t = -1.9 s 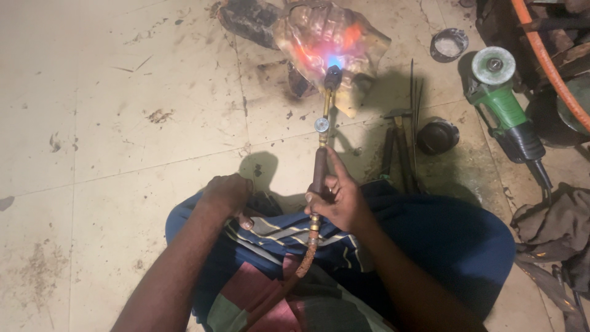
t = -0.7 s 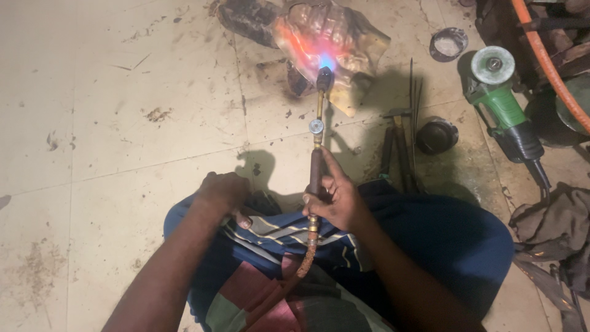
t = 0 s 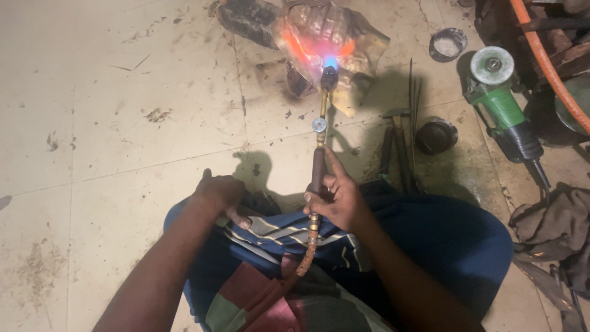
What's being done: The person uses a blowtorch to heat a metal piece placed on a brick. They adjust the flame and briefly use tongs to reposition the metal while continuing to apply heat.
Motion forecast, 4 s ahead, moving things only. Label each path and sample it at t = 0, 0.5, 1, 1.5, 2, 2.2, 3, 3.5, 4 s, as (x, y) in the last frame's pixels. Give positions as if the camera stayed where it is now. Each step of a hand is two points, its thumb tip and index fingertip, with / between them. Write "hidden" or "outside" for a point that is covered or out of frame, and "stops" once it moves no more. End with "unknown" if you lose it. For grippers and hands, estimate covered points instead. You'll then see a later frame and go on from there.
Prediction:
brass blowtorch with brown handle and hose: (319, 152) (322, 151) (324, 150) (328, 153) (332, 159) stops
left hand: (243, 231)/(238, 204) (246, 229)/(242, 201) (245, 207)/(242, 201) (248, 214)/(238, 198) (244, 209)/(240, 200) (243, 222)/(245, 204) (244, 220)/(245, 204) (246, 213)/(250, 204) (246, 206)/(248, 203)
right hand: (308, 200)/(327, 147) (310, 200)/(330, 145) (314, 197)/(333, 145) (314, 199)/(336, 148) (315, 204)/(338, 156) stops

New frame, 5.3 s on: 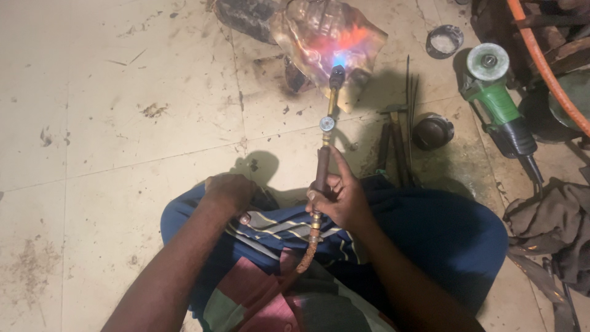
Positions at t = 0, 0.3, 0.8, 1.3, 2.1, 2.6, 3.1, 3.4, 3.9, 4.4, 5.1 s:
brass blowtorch with brown handle and hose: (324, 151) (324, 152) (324, 153) (322, 152) (317, 152) (311, 150) (307, 153) (313, 154) (304, 151) (308, 154) (333, 159)
right hand: (311, 196)/(332, 147) (310, 196)/(331, 147) (311, 196)/(330, 147) (310, 196)/(330, 147) (307, 199)/(325, 148) (301, 196)/(319, 144) (299, 198)/(316, 148) (303, 199)/(318, 150) (297, 198)/(312, 147) (301, 200)/(316, 149) (317, 202)/(339, 154)

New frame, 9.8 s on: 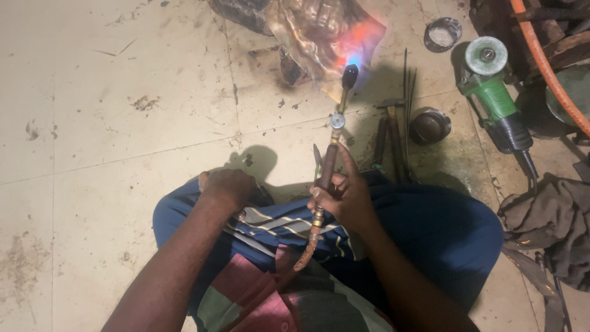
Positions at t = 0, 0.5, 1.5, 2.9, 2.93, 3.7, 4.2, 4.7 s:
brass blowtorch with brown handle and hose: (332, 148) (333, 148) (333, 148) (332, 147) (332, 147) (330, 147) (319, 130) (327, 97)
right hand: (316, 193)/(339, 145) (316, 192)/(342, 145) (316, 191)/(341, 144) (317, 192)/(340, 145) (317, 192)/(340, 145) (314, 191)/(337, 143) (307, 177)/(327, 127) (316, 144)/(334, 96)

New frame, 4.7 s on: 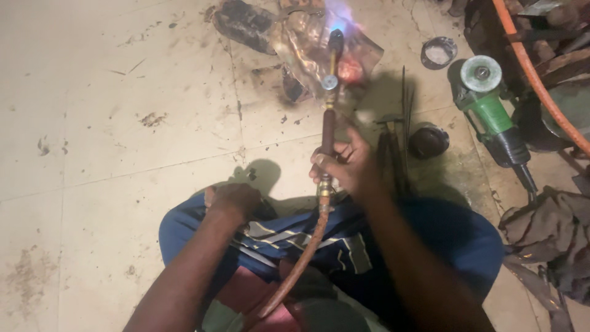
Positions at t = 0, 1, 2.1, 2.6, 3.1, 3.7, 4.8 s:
brass blowtorch with brown handle and hose: (329, 115) (317, 136) (319, 132) (311, 133) (300, 145) (303, 155) (304, 161)
left hand: (252, 207)/(249, 207) (253, 206)/(250, 205) (255, 206)/(251, 205) (248, 216)/(249, 210) (278, 182)/(289, 193) (282, 179)/(310, 177) (297, 190)/(314, 175)
right hand: (319, 159)/(335, 115) (307, 181)/(322, 131) (311, 176)/(326, 127) (303, 178)/(316, 127) (291, 193)/(308, 141) (290, 198)/(310, 150) (314, 200)/(318, 164)

